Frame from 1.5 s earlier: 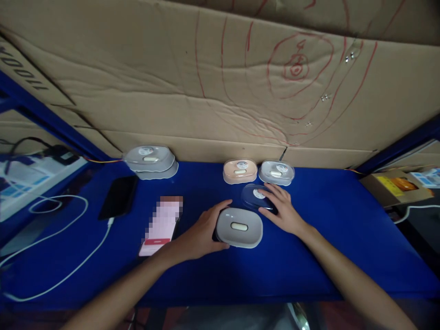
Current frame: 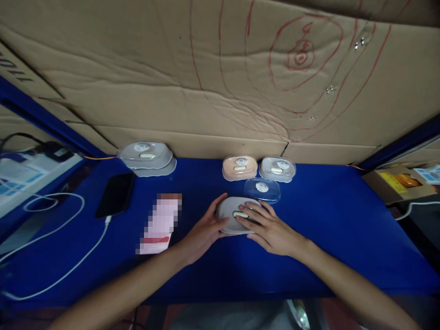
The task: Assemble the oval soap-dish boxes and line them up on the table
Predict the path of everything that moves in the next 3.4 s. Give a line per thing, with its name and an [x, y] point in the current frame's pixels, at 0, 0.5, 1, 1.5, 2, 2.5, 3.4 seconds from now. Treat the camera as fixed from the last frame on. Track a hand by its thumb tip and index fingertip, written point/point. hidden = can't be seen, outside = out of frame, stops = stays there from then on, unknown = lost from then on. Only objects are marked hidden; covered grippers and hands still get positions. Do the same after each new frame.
gray oval soap dish: [238, 215] [236, 213] [237, 213] [291, 198] [290, 175] [272, 174] [272, 174]
peach oval soap dish: [239, 169] [239, 169] [239, 169] [241, 168] [245, 224] [244, 230] [244, 217]
clear oval lid with round sticker: [262, 189] [255, 190] [239, 208] [292, 193] [292, 171] [272, 169] [272, 169]
clear oval lid with round sticker: [240, 164] [240, 164] [240, 164] [242, 163] [246, 218] [260, 202] [266, 195]
left hand: [229, 214]/[227, 195] [222, 205]/[226, 197] [222, 205]/[227, 196] [235, 186]/[237, 168] [228, 235]/[242, 219] [232, 247]/[232, 206] [236, 234]/[226, 192]
right hand: [248, 238]/[235, 218] [263, 206]/[258, 186] [247, 232]/[240, 208] [298, 211]/[296, 193] [298, 186]/[299, 168] [259, 220]/[253, 198] [257, 225]/[249, 217]

